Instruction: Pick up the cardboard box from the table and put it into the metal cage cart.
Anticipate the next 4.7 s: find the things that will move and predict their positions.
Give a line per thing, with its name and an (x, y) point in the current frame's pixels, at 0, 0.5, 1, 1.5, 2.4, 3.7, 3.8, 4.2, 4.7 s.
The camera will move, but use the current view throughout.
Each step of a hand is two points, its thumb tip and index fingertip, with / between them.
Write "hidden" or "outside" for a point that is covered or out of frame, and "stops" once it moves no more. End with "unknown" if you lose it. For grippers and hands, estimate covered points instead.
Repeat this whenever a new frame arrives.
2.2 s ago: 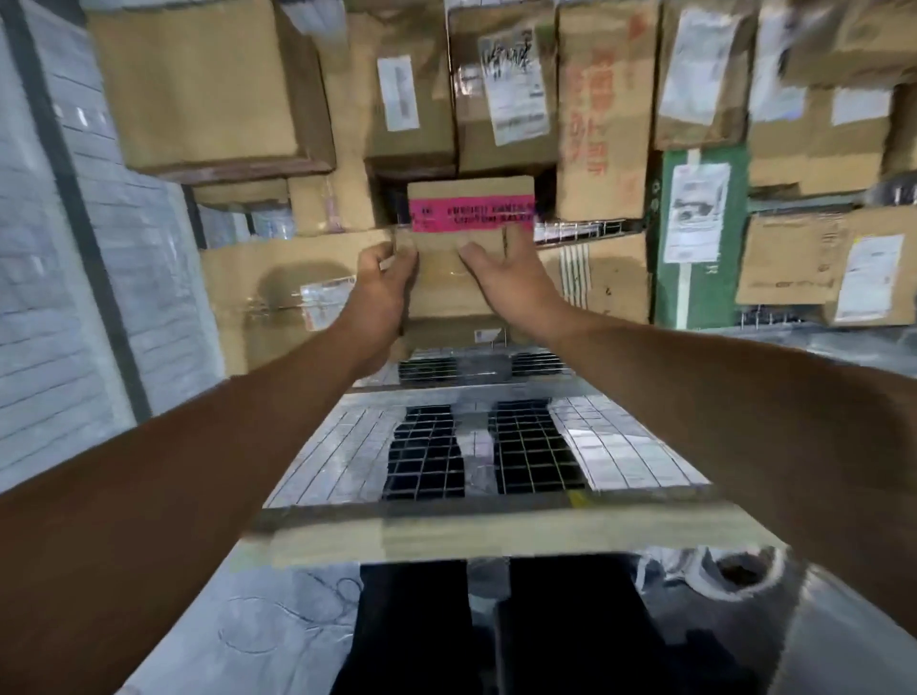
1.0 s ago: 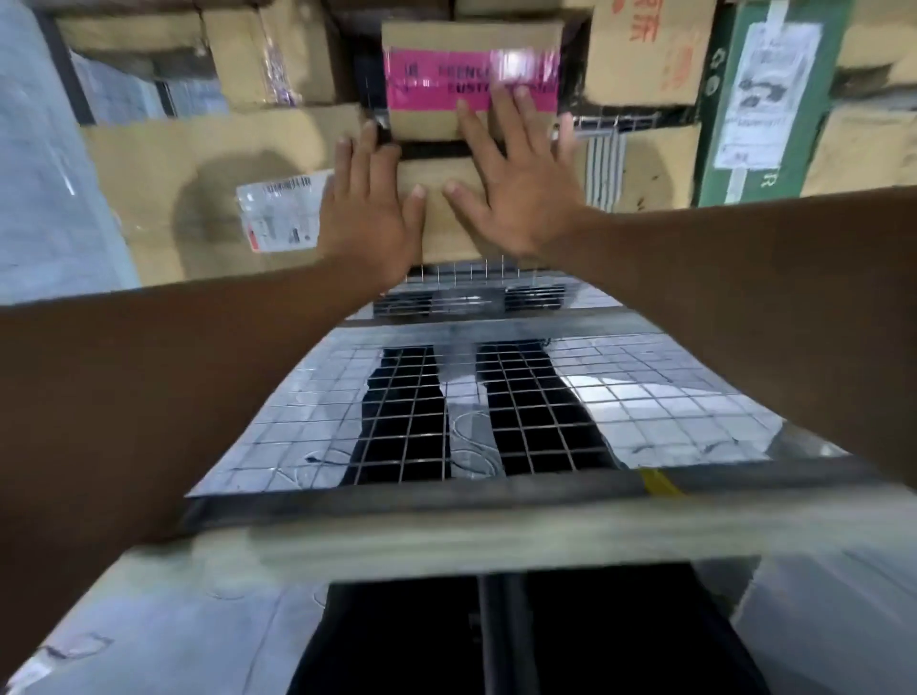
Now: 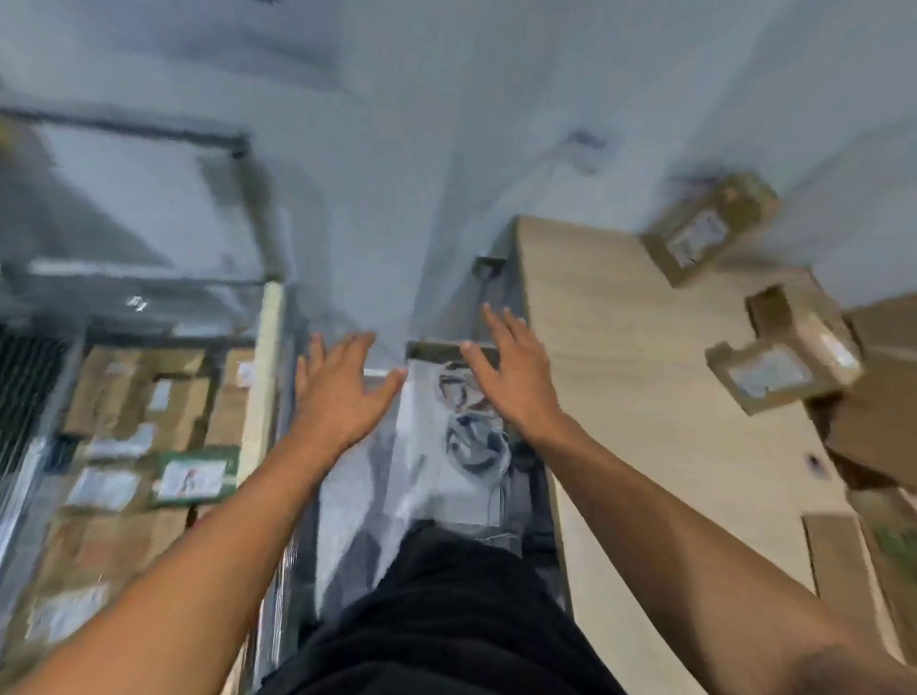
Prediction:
long cardboard box with handwritten number on label: (709, 226) (709, 226) (723, 221) (691, 232) (348, 360) (148, 409) (159, 402) (159, 392) (157, 388)
left hand: (399, 366)/(366, 332) (697, 285)/(674, 247) (785, 213)/(768, 169) (723, 236)/(710, 200) (233, 342)/(286, 367) (127, 432)/(133, 451) (135, 421)/(138, 434) (141, 412)/(143, 438) (129, 375)/(92, 399)
right hand: (465, 342)/(487, 306) (763, 311)/(777, 305) (798, 226)/(817, 227) (776, 247)/(803, 252) (397, 320)/(410, 261) (148, 382)/(130, 354) (163, 386)/(140, 363) (163, 391)/(143, 376) (138, 346)/(134, 319)

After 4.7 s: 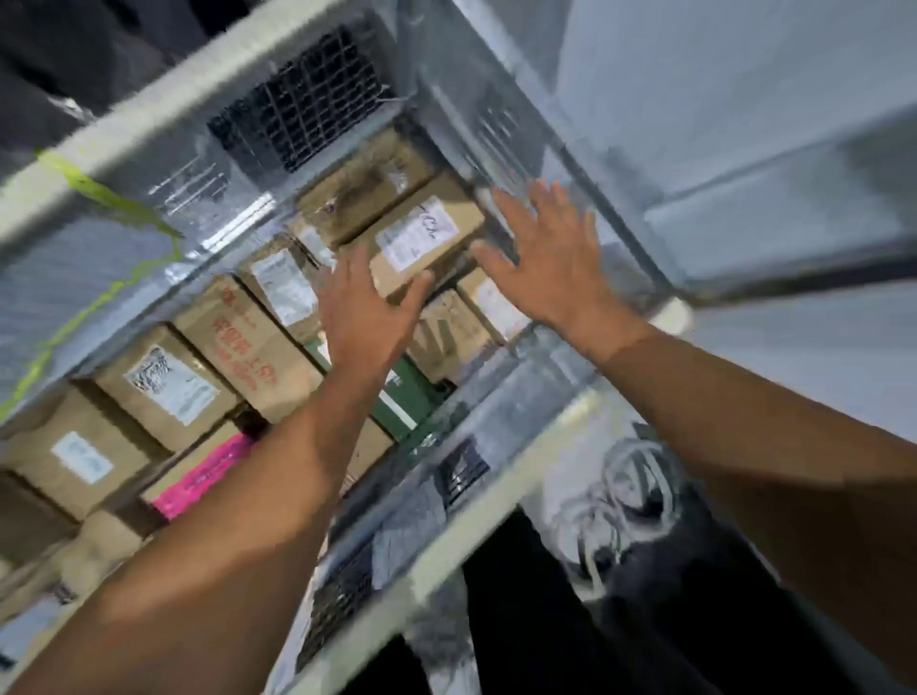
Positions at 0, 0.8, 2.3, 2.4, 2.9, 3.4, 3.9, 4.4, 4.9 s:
cardboard box with green print and white label: outside outside outside outside (522, 568) (444, 338) (468, 306) (464, 325) (500, 309)
left hand: (426, 269)/(361, 242) outside outside outside outside/(290, 573) (414, 376)/(344, 355) (457, 324)/(409, 315) (479, 335)/(415, 318) (565, 358)/(503, 293)
right hand: (474, 245)/(497, 190) outside outside outside outside/(859, 615) (483, 325)/(514, 244) (481, 299)/(499, 237) (478, 310)/(471, 249) (637, 350)/(697, 303)

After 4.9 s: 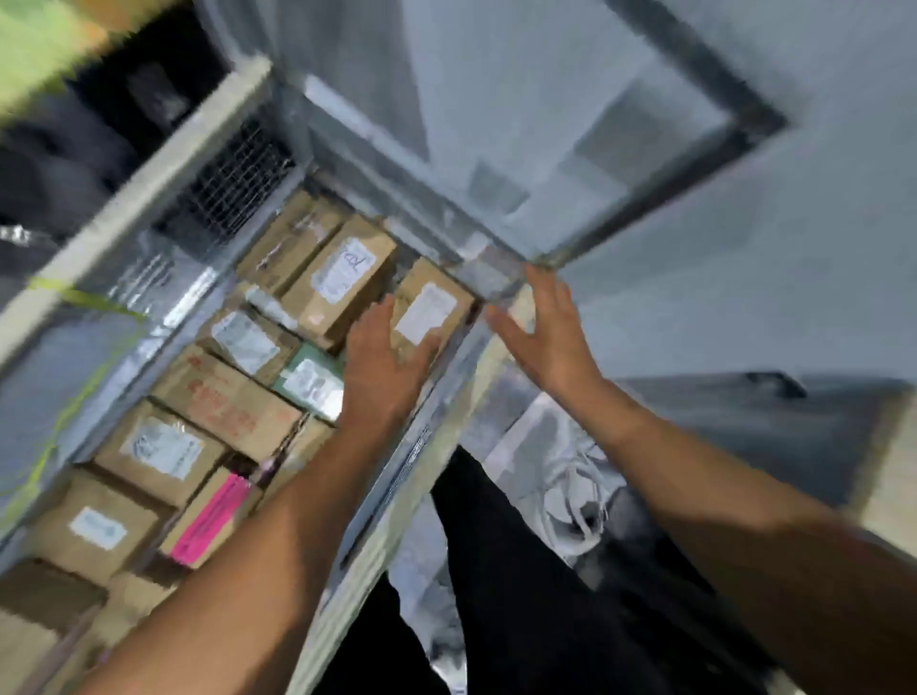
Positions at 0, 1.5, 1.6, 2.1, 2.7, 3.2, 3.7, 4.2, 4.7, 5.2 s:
small cardboard box with 6922 sticker and blue-edged label: hidden outside outside outside (503, 573) (228, 409) (220, 334) (232, 328) stops
left hand: (437, 326)/(391, 294) outside outside outside (452, 612)/(415, 527) (188, 432)/(183, 443) (207, 347)/(201, 366) (184, 365)/(184, 380) (367, 415)/(322, 374) outside/(834, 613)
right hand: (488, 310)/(528, 268) outside outside outside (587, 574)/(591, 492) (253, 378)/(275, 336) (252, 315)/(290, 316) (254, 315)/(284, 304) (445, 414)/(469, 352) outside

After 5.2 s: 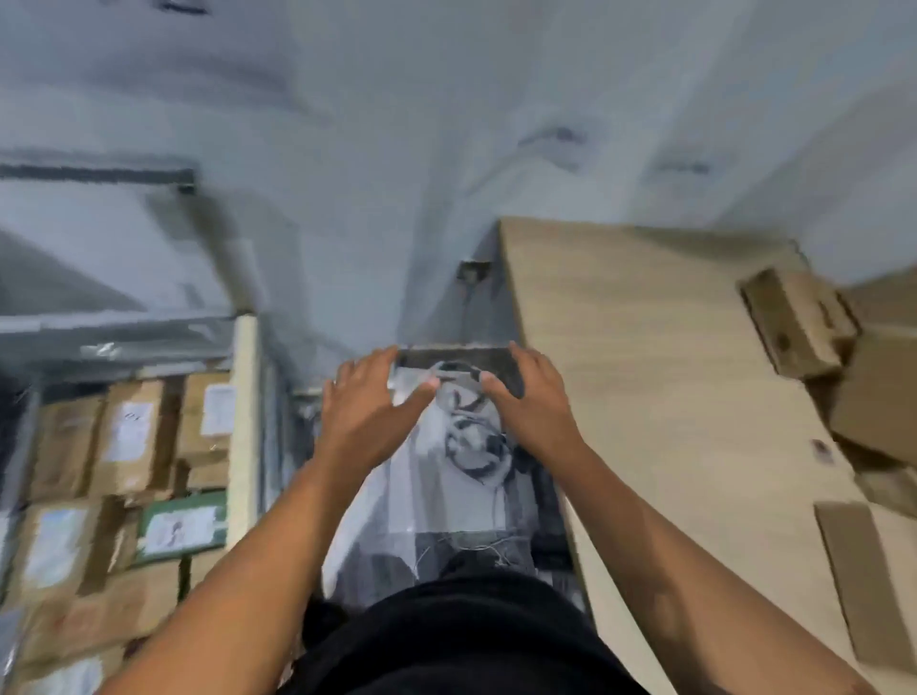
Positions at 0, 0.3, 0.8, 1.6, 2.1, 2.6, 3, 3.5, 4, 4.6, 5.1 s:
cardboard box with clear tape and red lettering: (868, 580) (868, 580) (903, 584) (865, 577) (704, 499) (430, 447) (148, 521) (93, 550) (185, 531) (159, 526) (184, 553)
left hand: (437, 376)/(395, 347) (690, 388)/(650, 348) (910, 561)/(896, 524) (882, 553)/(881, 508) (706, 497)/(666, 461) (390, 480)/(350, 482) (72, 626)/(18, 646) (65, 602)/(42, 633) (172, 561)/(163, 592) (144, 548)/(99, 591) (224, 482)/(191, 474)
right hand: (484, 373)/(512, 341) (738, 404)/(763, 391) outside outside (768, 540)/(823, 549) (484, 479)/(516, 428) (168, 506)/(177, 421) (79, 510)/(56, 442) (175, 505)/(139, 476) (159, 512)/(137, 472) (272, 436)/(287, 379)

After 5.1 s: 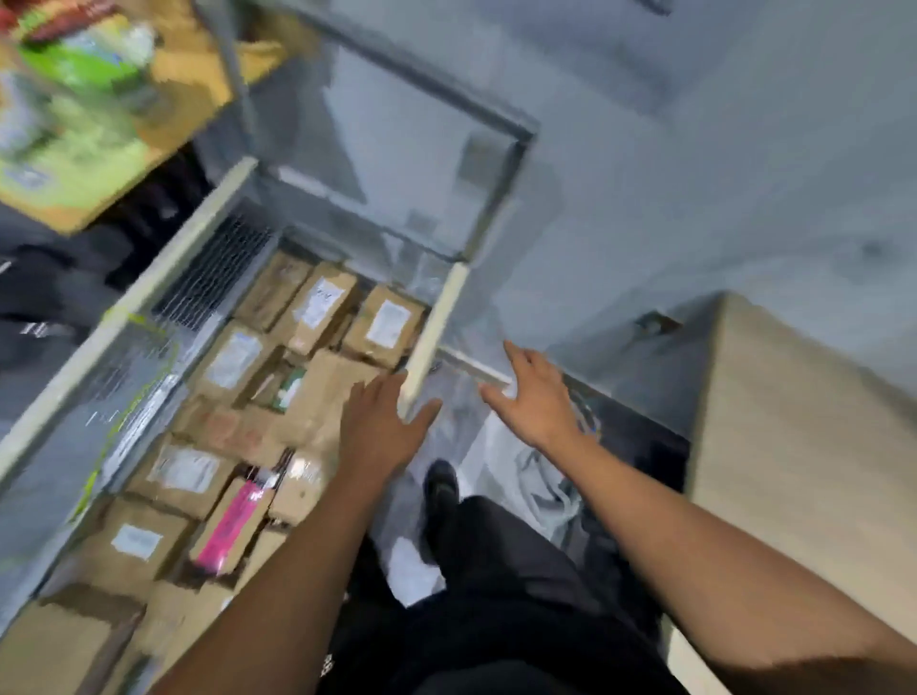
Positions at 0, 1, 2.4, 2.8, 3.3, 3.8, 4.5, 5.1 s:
cardboard box with purple and orange tape: outside outside (831, 655) (555, 451) (269, 456) (234, 443) (189, 438) (186, 431)
left hand: (436, 400)/(405, 377) outside (847, 618)/(798, 590) (521, 457)/(488, 423) (188, 482)/(199, 470) (165, 456)/(192, 455) (142, 454)/(158, 465) (151, 441)/(133, 476)
right hand: (481, 384)/(508, 342) outside outside (607, 444)/(626, 396) (301, 383)/(299, 340) (210, 390)/(236, 387) (192, 408)/(204, 404) (187, 406)/(197, 373)

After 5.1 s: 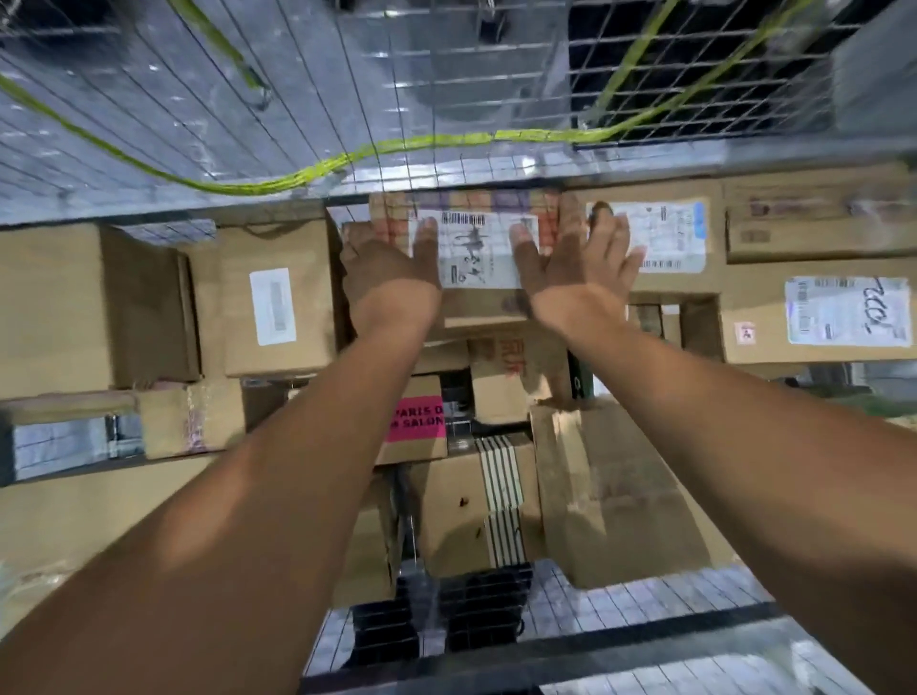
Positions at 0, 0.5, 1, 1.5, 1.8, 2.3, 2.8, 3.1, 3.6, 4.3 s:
cardboard box with purple and orange tape: (470, 255) (459, 276) stops
left hand: (426, 214)/(355, 228) (721, 640)/(611, 514) unknown
right hand: (517, 227)/(573, 198) outside unknown

